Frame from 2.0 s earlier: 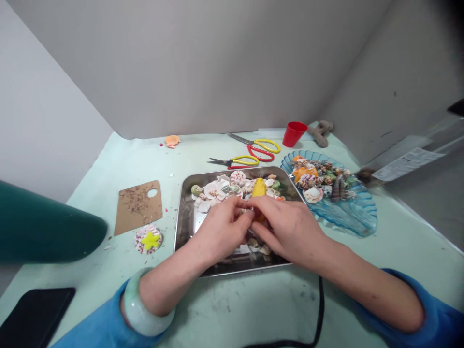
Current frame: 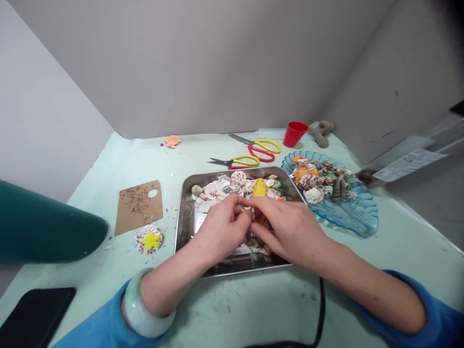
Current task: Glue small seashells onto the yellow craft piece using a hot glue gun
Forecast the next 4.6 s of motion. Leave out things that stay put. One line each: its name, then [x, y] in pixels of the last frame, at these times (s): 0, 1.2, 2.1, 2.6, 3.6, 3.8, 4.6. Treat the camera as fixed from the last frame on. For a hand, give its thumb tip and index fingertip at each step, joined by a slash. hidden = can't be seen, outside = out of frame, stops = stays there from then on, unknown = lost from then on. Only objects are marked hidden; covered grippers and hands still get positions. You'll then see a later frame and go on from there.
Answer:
left hand: [251, 212]/[253, 211] [252, 212]/[252, 209] [257, 218]/[257, 207] stops
right hand: [254, 221]/[246, 204] [253, 222]/[252, 211] [256, 209]/[249, 205] [256, 209]/[251, 211] stops

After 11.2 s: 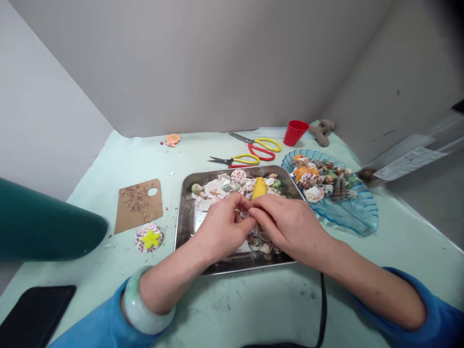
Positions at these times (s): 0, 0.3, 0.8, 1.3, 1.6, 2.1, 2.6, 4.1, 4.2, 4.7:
left hand: [256, 218]/[252, 214] [257, 219]/[253, 215] [257, 219]/[253, 216] [257, 220]/[253, 218] [254, 219]/[251, 217] [253, 212]/[253, 209] [254, 209]/[256, 210] [256, 211]/[252, 212] [255, 211]/[253, 212] [251, 202]/[246, 202]
right hand: [253, 210]/[253, 215] [253, 211]/[254, 215] [254, 211]/[254, 215] [253, 211]/[254, 215] [253, 210]/[254, 215] [257, 210]/[253, 205] [256, 207]/[253, 206] [256, 210]/[255, 214] [256, 211]/[254, 215] [253, 216]/[250, 210]

